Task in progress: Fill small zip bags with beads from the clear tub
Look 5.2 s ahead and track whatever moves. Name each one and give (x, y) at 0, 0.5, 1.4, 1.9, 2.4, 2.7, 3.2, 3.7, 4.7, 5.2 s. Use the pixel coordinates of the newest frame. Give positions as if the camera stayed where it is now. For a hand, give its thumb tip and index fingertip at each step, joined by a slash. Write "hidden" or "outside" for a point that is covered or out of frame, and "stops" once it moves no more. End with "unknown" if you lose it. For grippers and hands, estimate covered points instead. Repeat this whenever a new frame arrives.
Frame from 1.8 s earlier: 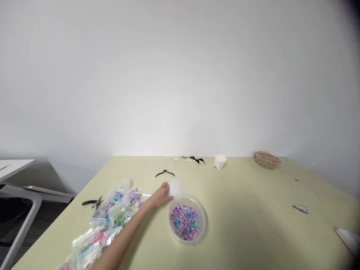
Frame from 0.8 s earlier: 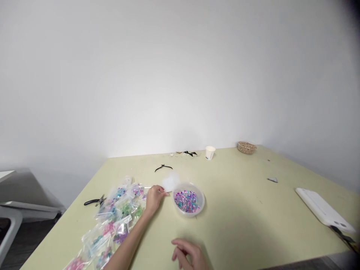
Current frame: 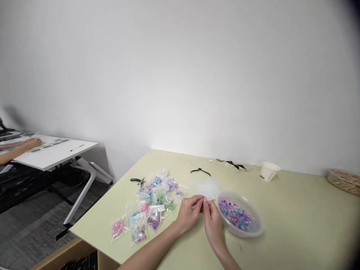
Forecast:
small clear zip bag: (203, 202) (204, 203) (202, 206) (202, 207) (201, 206) (199, 205) (197, 205) (195, 201) (196, 205) (194, 199)
left hand: (203, 200)/(209, 200) (203, 200)/(208, 201) (201, 205)/(205, 204) (199, 206)/(201, 212) (200, 203)/(204, 199) (199, 204)/(205, 205) (195, 203)/(203, 189) (192, 198)/(201, 184) (204, 216)/(207, 200) (200, 207)/(201, 193)
right hand: (205, 200)/(201, 205) (205, 203)/(201, 208) (202, 206)/(201, 214) (202, 207)/(201, 215) (204, 206)/(200, 214) (202, 206)/(198, 213) (199, 208)/(197, 215) (202, 205)/(199, 211) (199, 205)/(200, 208) (201, 202)/(196, 199)

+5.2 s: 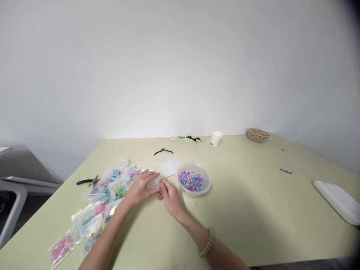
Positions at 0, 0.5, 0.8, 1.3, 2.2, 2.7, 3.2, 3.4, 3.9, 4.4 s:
small clear zip bag: (155, 184) (156, 179) (159, 181) (162, 182) stops
left hand: (161, 189)/(162, 176) (162, 181)/(161, 170) (163, 184)/(164, 170) (166, 187)/(166, 172) (168, 188)/(169, 173) (169, 188)/(169, 173) (164, 186)/(168, 172) (161, 183)/(166, 171) (161, 182)/(166, 171) (165, 186)/(167, 172)
right hand: (162, 184)/(158, 182) (176, 167)/(172, 160) (186, 178)/(183, 176) (183, 171)/(181, 173) (189, 180)/(186, 181) (186, 170)/(182, 173) (170, 170)/(168, 171) (189, 176)/(185, 174) (187, 178)/(183, 176) (173, 169)/(171, 170)

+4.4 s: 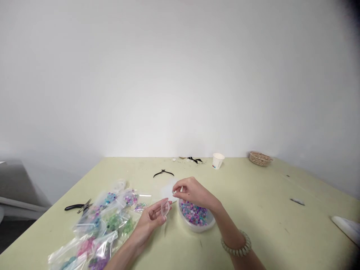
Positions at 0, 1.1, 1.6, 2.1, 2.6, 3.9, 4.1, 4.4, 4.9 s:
left hand: (166, 217)/(168, 199) (166, 215)/(167, 199) (170, 219)/(170, 201) (168, 219)/(170, 200) (168, 216)/(169, 199) (169, 218)/(169, 199) (170, 218)/(169, 199) (172, 222)/(173, 202) (169, 216)/(169, 198)

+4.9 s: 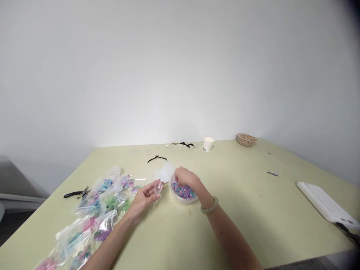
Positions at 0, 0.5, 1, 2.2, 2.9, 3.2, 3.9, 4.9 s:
right hand: (182, 186)/(178, 183) (176, 180)/(174, 181) (171, 181)/(169, 180) (163, 181)/(160, 181) (180, 188)/(177, 188) (179, 181)/(176, 181) (162, 186)/(160, 188) unknown

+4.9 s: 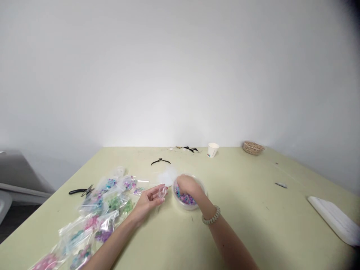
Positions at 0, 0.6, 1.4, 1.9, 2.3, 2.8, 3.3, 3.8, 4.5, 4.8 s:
left hand: (165, 199)/(165, 185) (166, 200)/(167, 186) (167, 201)/(168, 188) (168, 202)/(170, 188) stops

